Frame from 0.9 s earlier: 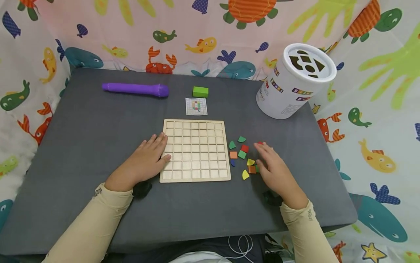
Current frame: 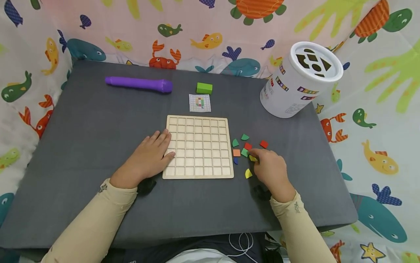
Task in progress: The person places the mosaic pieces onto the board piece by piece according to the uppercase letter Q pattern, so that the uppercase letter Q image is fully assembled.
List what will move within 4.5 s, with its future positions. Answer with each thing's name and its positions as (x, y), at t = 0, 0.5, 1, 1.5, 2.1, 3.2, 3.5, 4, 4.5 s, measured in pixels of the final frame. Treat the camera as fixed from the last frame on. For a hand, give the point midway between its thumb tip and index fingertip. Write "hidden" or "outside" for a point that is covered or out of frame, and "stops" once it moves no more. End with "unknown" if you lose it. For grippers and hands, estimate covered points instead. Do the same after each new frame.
yellow quarter-circle tile: (253, 158) (251, 156) (212, 138) (191, 129) stops
red square tile: (264, 144) (264, 144) (264, 144) (264, 144) hidden (231, 132) (204, 128) (198, 130) (200, 129)
right hand: (254, 157) (251, 157) (213, 141) (194, 130) (212, 124) (231, 135) (205, 131) (199, 132) (211, 132)

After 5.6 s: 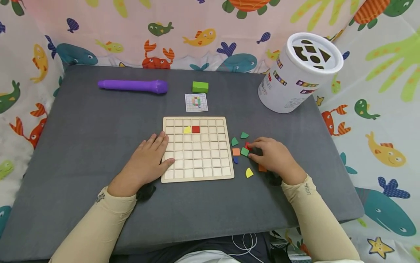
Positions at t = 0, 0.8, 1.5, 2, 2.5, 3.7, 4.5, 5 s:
yellow quarter-circle tile: (249, 172) (249, 172) (249, 172) (248, 172) (246, 173) (202, 130) stops
right hand: (249, 152) (249, 151) (243, 159) (250, 173) (246, 173) (205, 133) (255, 157) (253, 163)

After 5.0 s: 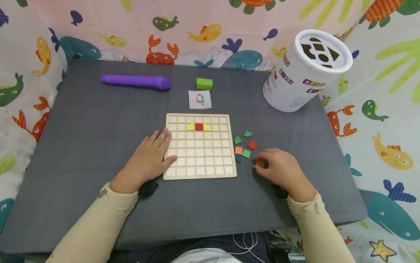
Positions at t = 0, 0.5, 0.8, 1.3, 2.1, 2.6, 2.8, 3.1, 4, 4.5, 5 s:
orange square tile: (260, 163) (240, 146) (240, 148) (240, 151) (233, 144) (191, 132) (190, 131) (191, 134) (186, 136) (188, 134) (190, 134)
orange square tile: (239, 150) (239, 150) (239, 150) (238, 153) (233, 147) (193, 135) (192, 134) (193, 137) (191, 143) stops
right hand: (256, 163) (236, 149) (238, 149) (237, 152) (231, 147) (192, 133) (190, 132) (191, 136) (190, 145) stops

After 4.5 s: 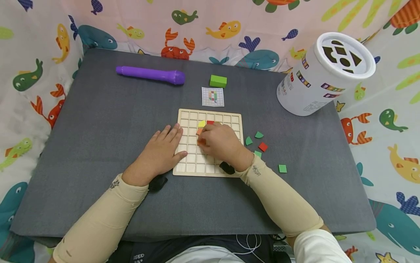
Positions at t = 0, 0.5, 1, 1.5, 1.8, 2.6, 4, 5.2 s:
green square tile: (258, 154) (258, 154) (258, 154) (258, 154) (258, 154) (258, 154) (252, 148) (221, 133)
right hand: (203, 142) (203, 142) (241, 147) (265, 154) (263, 154) (262, 154) (254, 149) (242, 128)

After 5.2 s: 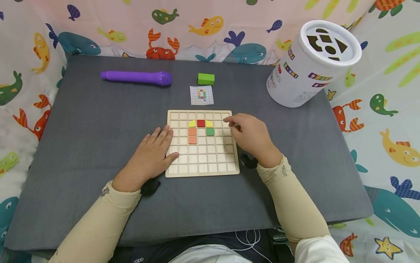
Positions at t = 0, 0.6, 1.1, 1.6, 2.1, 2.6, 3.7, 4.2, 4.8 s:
green square tile: hidden hidden hidden hidden hidden hidden (226, 147) (209, 139) (211, 140)
right hand: (230, 125) (256, 128) (252, 131) (248, 131) (244, 138) (260, 147) (229, 149) (213, 143) (224, 141)

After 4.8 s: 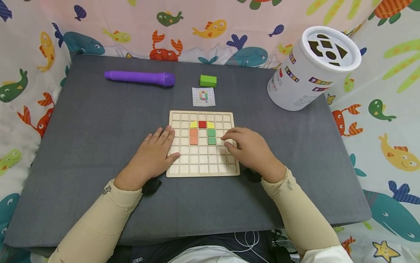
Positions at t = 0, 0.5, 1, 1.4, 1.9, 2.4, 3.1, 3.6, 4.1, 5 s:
red square tile: (256, 144) (256, 144) (256, 143) (235, 143) (202, 146) (202, 150) stops
right hand: (226, 142) (248, 146) (255, 143) (236, 145) (205, 148) (205, 152) (246, 141) (244, 140) (241, 141) (240, 145)

